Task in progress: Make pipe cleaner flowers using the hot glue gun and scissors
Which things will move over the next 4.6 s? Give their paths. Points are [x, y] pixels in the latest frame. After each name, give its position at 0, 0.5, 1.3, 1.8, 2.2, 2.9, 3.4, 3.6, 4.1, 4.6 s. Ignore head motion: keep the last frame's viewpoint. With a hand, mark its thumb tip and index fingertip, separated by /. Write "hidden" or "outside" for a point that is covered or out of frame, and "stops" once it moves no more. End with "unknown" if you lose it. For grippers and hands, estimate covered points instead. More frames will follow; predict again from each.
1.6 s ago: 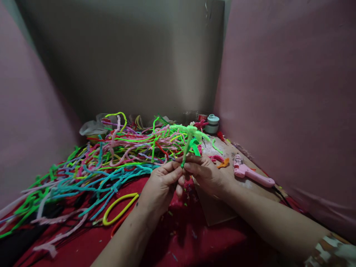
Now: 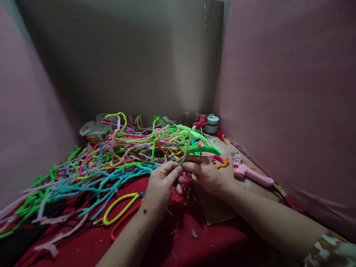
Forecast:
left hand: [185, 168]/[183, 175] [187, 168]/[188, 173] [186, 171]/[186, 178] [187, 172]/[190, 178] [184, 174]/[183, 181] [181, 170]/[183, 169] [181, 170]/[183, 172] [184, 171]/[183, 176] [187, 170]/[184, 180] [178, 172]/[182, 177]
right hand: [184, 167]/[182, 166] [184, 165]/[189, 170] [183, 167]/[183, 170] [186, 168]/[188, 171] [183, 166]/[184, 164] [183, 165]/[182, 167] [184, 169]/[180, 165] [185, 167]/[180, 163] [185, 168]/[183, 165] [181, 168]/[183, 170]

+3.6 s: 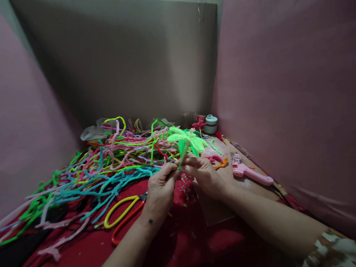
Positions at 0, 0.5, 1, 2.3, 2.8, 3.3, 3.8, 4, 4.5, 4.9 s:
green pipe cleaner flower with leaf: [185, 145] [187, 143] [191, 147] [191, 152] [187, 146] [189, 146] [187, 145] [188, 145] [191, 142] [185, 129]
left hand: [182, 172]/[181, 177] [185, 172]/[182, 182] [176, 174]/[181, 179] [178, 171]/[179, 180] [183, 172]/[177, 181] [181, 174]/[183, 178] [180, 170]/[181, 178] [181, 171]/[181, 179] [182, 171]/[183, 174] [169, 158]/[173, 161]
right hand: [182, 169]/[177, 165] [182, 170]/[180, 167] [179, 169]/[181, 172] [179, 170]/[178, 169] [181, 170]/[177, 166] [182, 167]/[185, 171] [181, 169]/[177, 170] [181, 169]/[176, 165] [181, 165]/[180, 163] [173, 152]/[172, 151]

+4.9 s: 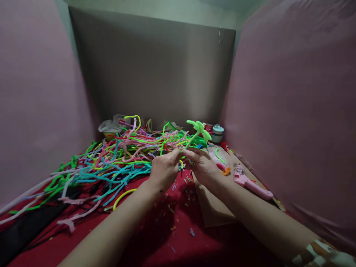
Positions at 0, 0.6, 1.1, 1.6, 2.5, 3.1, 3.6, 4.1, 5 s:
green pipe cleaner flower with leaf: [196, 134] [189, 145] [191, 148] [192, 145] [187, 145] [185, 145] [186, 144] [189, 144] [190, 144]
left hand: [178, 158]/[181, 162] [181, 165]/[179, 172] [178, 166]/[177, 175] [182, 166]/[179, 174] [182, 168]/[181, 172] [181, 166]/[178, 173] [181, 167]/[179, 173] [180, 166]/[179, 174] [180, 164]/[177, 169]
right hand: [183, 153]/[182, 152] [181, 162]/[179, 163] [179, 164]/[176, 163] [181, 162]/[177, 160] [180, 163]/[179, 164] [179, 164]/[179, 168] [180, 163]/[177, 161] stops

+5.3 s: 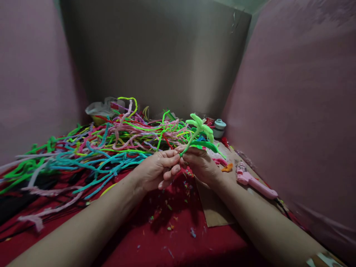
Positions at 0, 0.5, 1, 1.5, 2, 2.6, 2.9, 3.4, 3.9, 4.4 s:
left hand: [183, 157]/[181, 163] [180, 161]/[182, 163] [180, 154]/[179, 158] [183, 155]/[180, 160] [185, 156]/[184, 164] [183, 155]/[181, 165] [184, 155]/[182, 163] [182, 159]/[181, 162] [179, 162]/[175, 161] [175, 158]/[176, 164]
right hand: [183, 157]/[179, 150] [183, 154]/[182, 155] [181, 154]/[177, 152] [182, 155]/[182, 158] [184, 156]/[182, 154] [181, 155]/[180, 160] [183, 154]/[182, 158] [184, 154]/[184, 154] [182, 157]/[183, 155] [181, 156]/[181, 162]

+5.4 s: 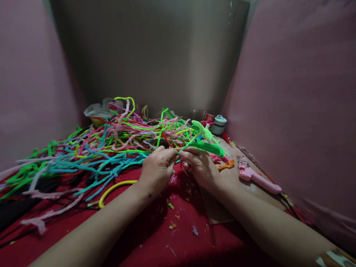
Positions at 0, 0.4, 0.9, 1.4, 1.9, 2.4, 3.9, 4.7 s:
green pipe cleaner flower with leaf: [199, 138] [196, 131] [196, 131] [196, 129] [192, 130] [192, 127] [178, 135] [178, 136]
left hand: [176, 157]/[177, 164] [183, 153]/[176, 163] [182, 158]/[181, 164] [185, 158]/[183, 164] [180, 153]/[177, 162] [183, 154]/[180, 162] [182, 156]/[175, 163] [181, 157]/[178, 161]
right hand: [181, 153]/[182, 160] [181, 154]/[181, 157] [183, 155]/[180, 149] [184, 153]/[185, 149] [182, 152]/[180, 153] [183, 155]/[179, 149] [174, 166]/[170, 164] [173, 165]/[171, 162]

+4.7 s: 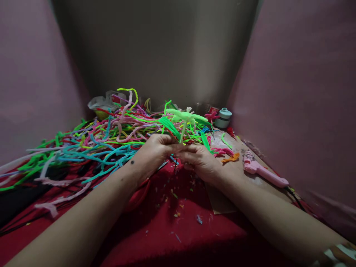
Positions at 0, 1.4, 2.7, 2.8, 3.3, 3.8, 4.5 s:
green pipe cleaner flower with leaf: [182, 126] [181, 121] [177, 125] [178, 124] [177, 124] [179, 126] [174, 136]
floral tape roll with white core: hidden hidden [187, 164] [186, 164] [189, 161] [194, 161] [199, 168]
left hand: [185, 147]/[182, 152] [187, 144]/[184, 146] [181, 145]/[175, 153] [182, 146]/[176, 153] [181, 144]/[177, 151] [182, 146]/[176, 155] [175, 145]/[167, 156]
right hand: [177, 155]/[175, 153] [182, 150]/[178, 157] [179, 157]/[175, 166] [179, 158]/[176, 166] [181, 147]/[178, 162] [186, 155]/[181, 164] [191, 164]/[190, 173]

